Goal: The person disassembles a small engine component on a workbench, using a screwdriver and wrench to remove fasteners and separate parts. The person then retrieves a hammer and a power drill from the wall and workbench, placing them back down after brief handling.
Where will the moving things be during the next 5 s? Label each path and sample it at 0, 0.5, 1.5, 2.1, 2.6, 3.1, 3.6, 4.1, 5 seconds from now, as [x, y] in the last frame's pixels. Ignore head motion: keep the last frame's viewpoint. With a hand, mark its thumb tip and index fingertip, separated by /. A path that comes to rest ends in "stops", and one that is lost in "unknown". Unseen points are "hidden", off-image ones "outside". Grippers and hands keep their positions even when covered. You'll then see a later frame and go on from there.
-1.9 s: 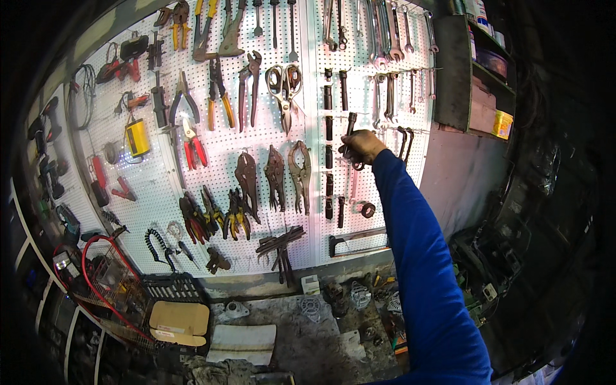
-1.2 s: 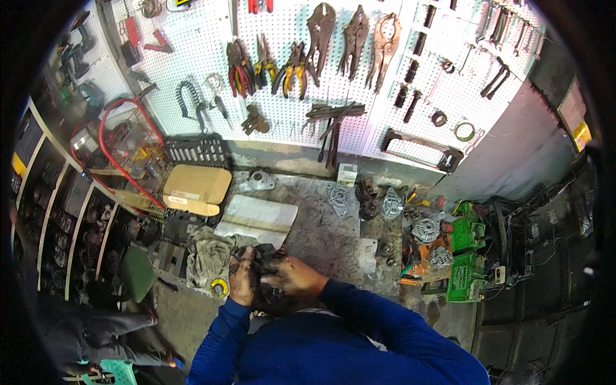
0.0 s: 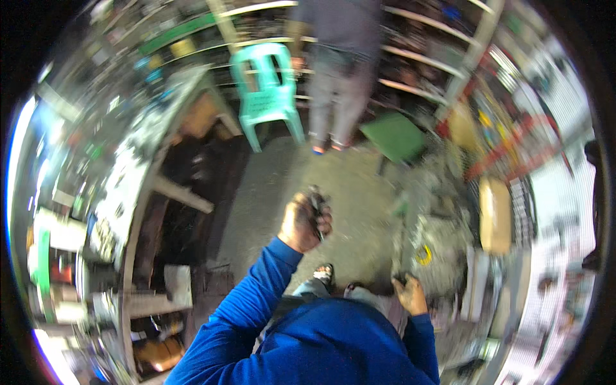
long metal socket extension: [316, 210] [255, 342] [248, 381] outside outside [215, 376] [193, 384] hidden hidden
short steel socket bar: [400, 278] [342, 225] hidden [67, 304] [62, 261] [65, 250] [63, 254] [68, 257] [81, 263]
left hand: [309, 190]/[325, 202] [265, 342]/[261, 344] [247, 379]/[256, 381] [211, 384]/[220, 384] outside [211, 372]/[220, 372] [190, 380]/[194, 379] [201, 384]/[205, 384] [181, 381]/[185, 384]
right hand: [394, 281]/[401, 279] [341, 232]/[345, 224] [187, 319]/[186, 313] [74, 301]/[73, 296] [67, 247]/[66, 248] [72, 235]/[72, 229] [69, 236]/[68, 231] [62, 255]/[59, 251] [92, 242]/[92, 234]

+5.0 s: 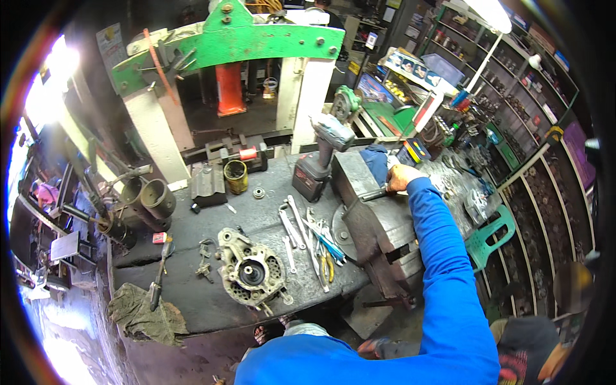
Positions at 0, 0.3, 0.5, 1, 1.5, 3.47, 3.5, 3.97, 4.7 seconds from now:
long metal socket extension: hidden hidden outside [157, 326] [212, 333] [344, 346] [349, 350] outside [510, 312]
cordless impact wrench: [323, 154] [324, 154] [327, 148] [352, 178] [322, 322] [375, 339] [375, 343] outside [504, 337]
left hand: [219, 373]/[219, 377] [231, 382]/[232, 384] outside [172, 338]/[170, 328] [243, 332]/[243, 311] [319, 343]/[327, 322] [322, 348]/[334, 327] outside/[393, 372] [482, 345]/[501, 327]
right hand: [383, 187]/[386, 180] [313, 167]/[331, 149] [317, 140]/[324, 137] [358, 167]/[357, 157] [330, 333]/[321, 302] [353, 347]/[356, 325] [352, 352]/[353, 331] [376, 379]/[380, 363] [481, 342]/[485, 334]

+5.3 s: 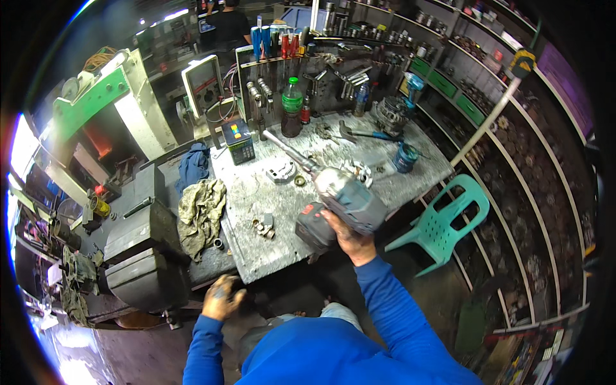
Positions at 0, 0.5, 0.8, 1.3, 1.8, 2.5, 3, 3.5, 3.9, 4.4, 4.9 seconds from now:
long metal socket extension: [287, 149] [256, 139] [258, 140] [258, 140] [258, 140] [258, 140] [258, 140] [258, 140] [258, 140] [258, 140] hidden
cordless impact wrench: [342, 205] [297, 193] stops
claw hammer with blue handle: [364, 134] [364, 134] [364, 134] [364, 134] [364, 134] [364, 134] [352, 138] [349, 130] [406, 45] [200, 331] [138, 369]
thin metal punch: hidden hidden hidden [307, 35] [337, 18] [363, 174] [351, 153] [344, 141] [302, 185] [216, 281] [146, 368]
left hand: [243, 293]/[235, 280] [244, 332]/[233, 336] [253, 327]/[244, 334] [260, 333]/[252, 339] [252, 333]/[245, 337] [249, 273]/[241, 264] [272, 312]/[265, 310] [292, 337]/[282, 337] [288, 359]/[277, 361] outside outside
right hand: [326, 219]/[323, 206] [317, 201]/[304, 180] [344, 51]/[342, 58] [310, 36]/[315, 43] [338, 22]/[340, 33] [362, 190]/[355, 180] [353, 136]/[355, 137] [353, 134]/[346, 126] [401, 51]/[388, 44] [221, 344]/[220, 334] [148, 374]/[154, 373]

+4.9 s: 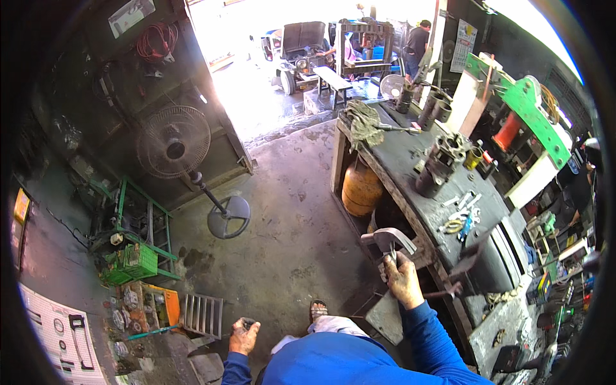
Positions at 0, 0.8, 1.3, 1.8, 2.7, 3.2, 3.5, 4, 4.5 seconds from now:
claw hammer with blue handle: [390, 244] [448, 224] [483, 211] [483, 223] [460, 193] [451, 193] [447, 198] [453, 199] [461, 204]
alternator with open cast housing: [444, 157] [444, 157] [450, 155] [452, 167] [445, 161] stops
left hand: [257, 324]/[251, 324] [356, 172]/[358, 173] [445, 141]/[441, 132] [454, 154]/[454, 146] [447, 149]/[449, 144] stops
right hand: [386, 257]/[386, 263] [440, 225]/[435, 233] [478, 211]/[470, 219] [474, 220]/[472, 229] [448, 195]/[452, 196] [441, 196]/[444, 200] [440, 201]/[442, 206] [445, 202]/[447, 206] [450, 205]/[454, 205]

